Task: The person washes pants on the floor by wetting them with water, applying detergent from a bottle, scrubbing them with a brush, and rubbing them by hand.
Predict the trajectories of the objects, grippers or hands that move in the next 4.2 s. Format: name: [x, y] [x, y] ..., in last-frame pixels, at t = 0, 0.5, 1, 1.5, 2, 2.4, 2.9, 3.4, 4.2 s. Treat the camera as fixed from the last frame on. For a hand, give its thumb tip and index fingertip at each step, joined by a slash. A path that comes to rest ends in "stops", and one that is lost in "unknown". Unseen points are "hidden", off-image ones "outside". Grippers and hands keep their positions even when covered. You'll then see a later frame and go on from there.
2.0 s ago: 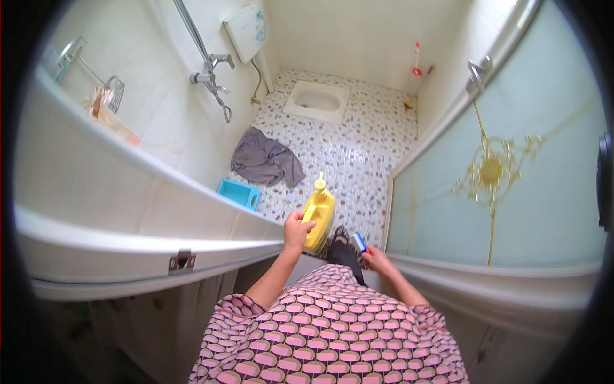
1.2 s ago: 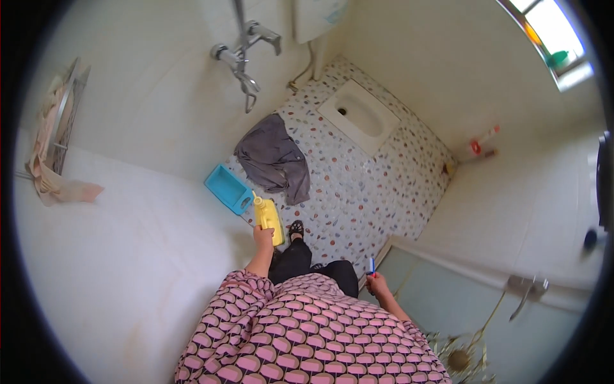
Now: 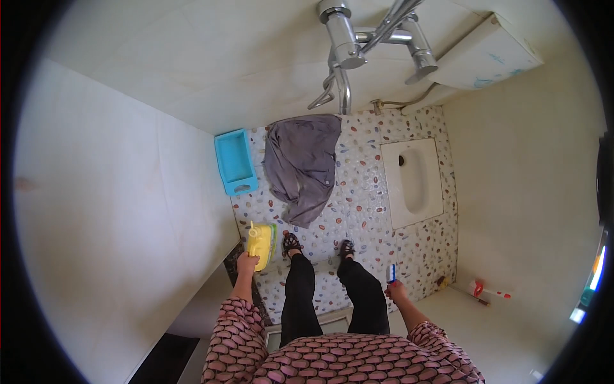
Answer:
yellow detergent bottle: [260, 246] [245, 230] [243, 216] stops
blue and red scrub brush: [391, 276] [388, 196] [421, 94] [440, 65] [440, 58] [439, 63] [411, 91] [343, 167] [345, 181]
gray pants: [302, 166] [302, 166] [302, 166] [302, 166] [301, 158] [300, 167] [308, 169] [309, 169] [305, 190]
left hand: [258, 258]/[253, 258] [241, 245]/[237, 242] [233, 226]/[231, 225] [284, 190]/[279, 181] [322, 167]/[322, 161] [331, 167]/[328, 165] [336, 218]/[338, 216] [318, 210]/[318, 198] [322, 178]/[314, 170]
right hand: [387, 286]/[388, 284] [385, 205]/[388, 199] [411, 87]/[414, 72] [432, 55]/[435, 43] [428, 46]/[424, 41] [427, 54]/[425, 49] [398, 89]/[396, 80] [344, 175]/[344, 167] [345, 190]/[347, 183]

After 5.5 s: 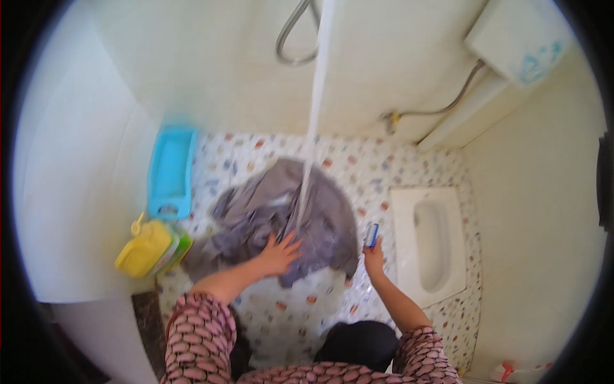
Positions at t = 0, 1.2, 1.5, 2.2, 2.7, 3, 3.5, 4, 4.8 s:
blue and red scrub brush: [371, 238] [296, 232] [276, 251] [281, 249] [301, 197] [288, 217] [298, 197] [317, 291] [314, 263]
gray pants: [283, 223] [271, 238] [269, 238] [268, 238] [273, 236] [272, 235] [270, 234] [266, 245] [271, 242]
left hand: [286, 269]/[300, 254] [302, 302]/[300, 272] [300, 302]/[299, 273] [302, 305]/[296, 277] [306, 301]/[302, 271] [305, 304]/[301, 274] [305, 299]/[300, 268] [257, 305]/[261, 294] [324, 309]/[322, 286]
right hand: [366, 249]/[368, 244] [304, 236]/[292, 230] [285, 266]/[281, 258] [293, 257]/[282, 252] [306, 218]/[297, 207] [303, 226]/[293, 216] [304, 208]/[300, 195] [328, 302]/[319, 289] [322, 265]/[330, 261]

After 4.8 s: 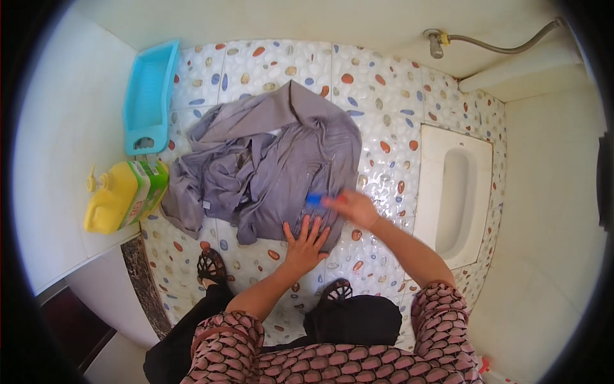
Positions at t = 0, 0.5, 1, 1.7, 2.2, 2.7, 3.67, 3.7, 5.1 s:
blue and red scrub brush: [320, 201] [376, 135] [323, 209] [331, 183] [322, 200] [321, 147] [286, 162] [295, 141] [347, 164]
left hand: [327, 257]/[327, 229] [327, 258]/[328, 232] [328, 255]/[328, 228] [327, 256]/[327, 229] [330, 255]/[331, 229] [332, 256]/[333, 230] [332, 257]/[333, 228] [333, 257]/[335, 228] [323, 201]/[324, 189]
right hand: [331, 206]/[341, 200] [371, 162]/[367, 150] [342, 213]/[333, 201] [338, 203]/[330, 191] [340, 205]/[328, 194] [331, 171]/[321, 158] [305, 175]/[294, 163] [311, 160]/[304, 145] [350, 181]/[355, 165]

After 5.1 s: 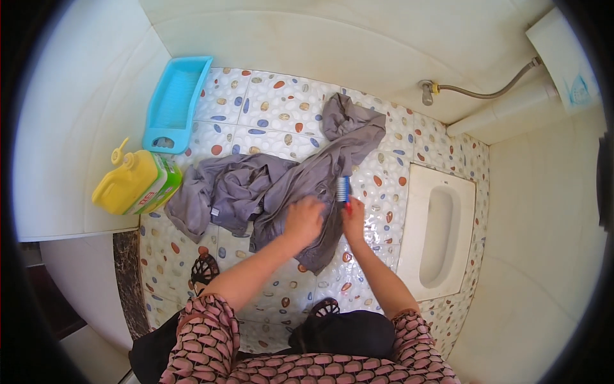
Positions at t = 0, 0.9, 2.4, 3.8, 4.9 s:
blue and red scrub brush: [345, 194] [352, 258] [430, 204] [382, 208] [360, 161]
gray pants: [283, 189] [271, 220] [266, 220] [272, 222] [276, 213]
left hand: [322, 222]/[325, 211] [322, 255]/[331, 245] [236, 234]/[247, 230] [253, 246]/[249, 239] [249, 240]/[268, 226]
right hand: [347, 210]/[352, 195] [344, 275]/[342, 269] [413, 216]/[414, 209] [370, 212]/[371, 212] [358, 170]/[362, 159]

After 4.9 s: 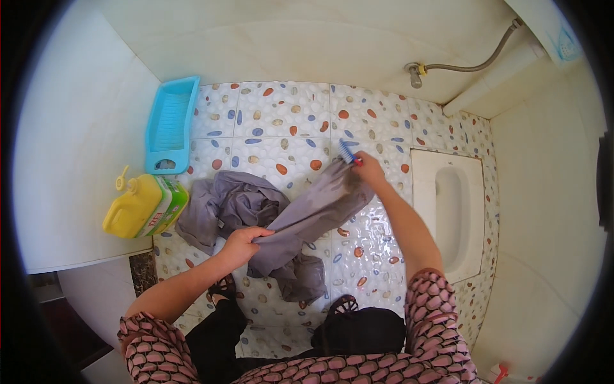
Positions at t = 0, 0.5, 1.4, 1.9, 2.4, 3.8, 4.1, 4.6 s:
blue and red scrub brush: [352, 156] [361, 131] hidden [299, 223] [340, 177] [294, 153] [283, 166] [300, 131]
gray pants: [276, 219] [273, 204] [268, 215] [261, 221] [265, 221] [262, 221] stops
left hand: [253, 248]/[269, 232] [248, 240]/[253, 226] [296, 249]/[302, 229] [288, 262]/[296, 244] [290, 263]/[297, 244] [293, 261]/[303, 242] [294, 263]/[304, 243] [293, 257]/[301, 240]
right hand: [352, 165]/[353, 154] [362, 143]/[364, 140] unknown

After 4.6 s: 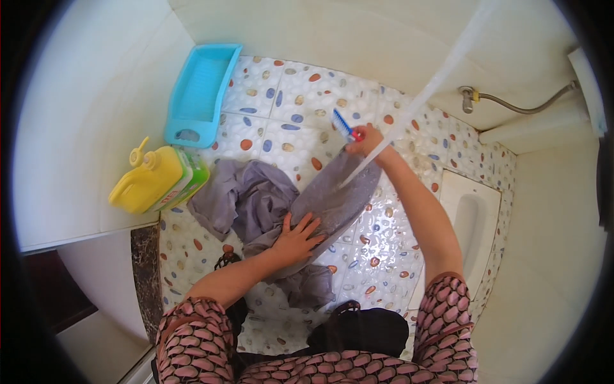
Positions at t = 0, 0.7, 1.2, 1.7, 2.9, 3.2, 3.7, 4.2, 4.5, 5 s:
blue and red scrub brush: [347, 129] [337, 211] [367, 151] [363, 153] [335, 190] [325, 225] [377, 172] [360, 208] [371, 171] [315, 209]
gray pants: [286, 209] [297, 209] [294, 213] hidden [293, 210] [298, 208] [300, 207] [311, 208] [303, 201] [303, 202]
left hand: [311, 255]/[323, 239] [321, 268]/[332, 256] [322, 270]/[334, 248] unknown
right hand: [350, 146]/[350, 131] [353, 221]/[339, 209] [366, 171]/[363, 159] [366, 177]/[362, 165] [350, 206]/[342, 190] [350, 222]/[338, 211] [376, 190]/[376, 178] [364, 224]/[364, 207] [368, 197]/[364, 183] [346, 203]/[334, 192]

